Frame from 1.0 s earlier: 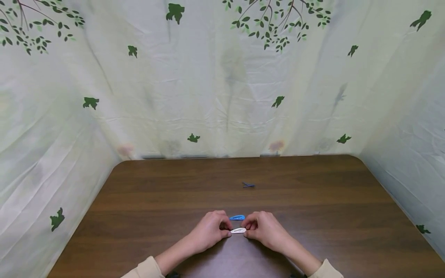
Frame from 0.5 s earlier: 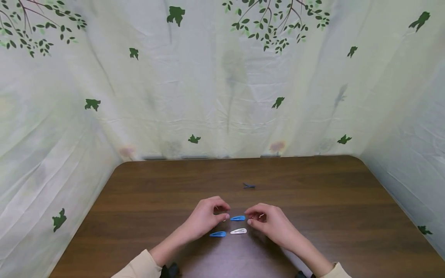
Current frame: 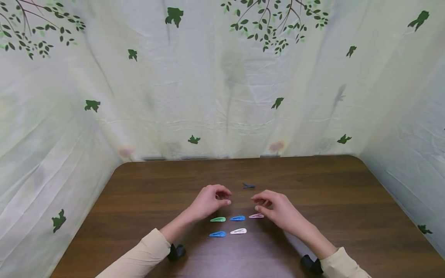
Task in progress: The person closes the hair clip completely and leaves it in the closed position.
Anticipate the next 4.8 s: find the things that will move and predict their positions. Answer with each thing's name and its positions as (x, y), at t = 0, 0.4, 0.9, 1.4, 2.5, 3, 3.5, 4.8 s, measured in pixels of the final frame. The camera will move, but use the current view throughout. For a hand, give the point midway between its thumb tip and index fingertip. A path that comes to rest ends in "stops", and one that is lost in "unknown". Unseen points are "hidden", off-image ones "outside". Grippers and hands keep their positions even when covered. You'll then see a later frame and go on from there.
blue snap hair clip: (249, 186) (249, 186) (249, 186) (249, 186) (249, 186) (249, 184) (246, 186) (244, 201)
left hand: (224, 198) (224, 192) (226, 188) (230, 186) (228, 186) (226, 184) (224, 186) (225, 206)
right hand: (247, 204) (251, 193) (249, 187) (245, 187) (245, 187) (245, 184) (242, 186) (242, 201)

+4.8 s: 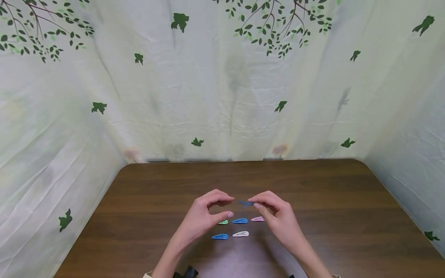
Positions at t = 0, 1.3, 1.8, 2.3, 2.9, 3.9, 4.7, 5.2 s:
blue snap hair clip: (247, 203) (241, 214) (241, 216) (242, 214) (244, 213) (247, 214) (258, 219) (262, 224)
left hand: (228, 207) (230, 216) (231, 219) (233, 217) (234, 214) (236, 218) (246, 221) (249, 226)
right hand: (245, 203) (240, 214) (238, 217) (240, 215) (241, 214) (244, 217) (255, 221) (259, 224)

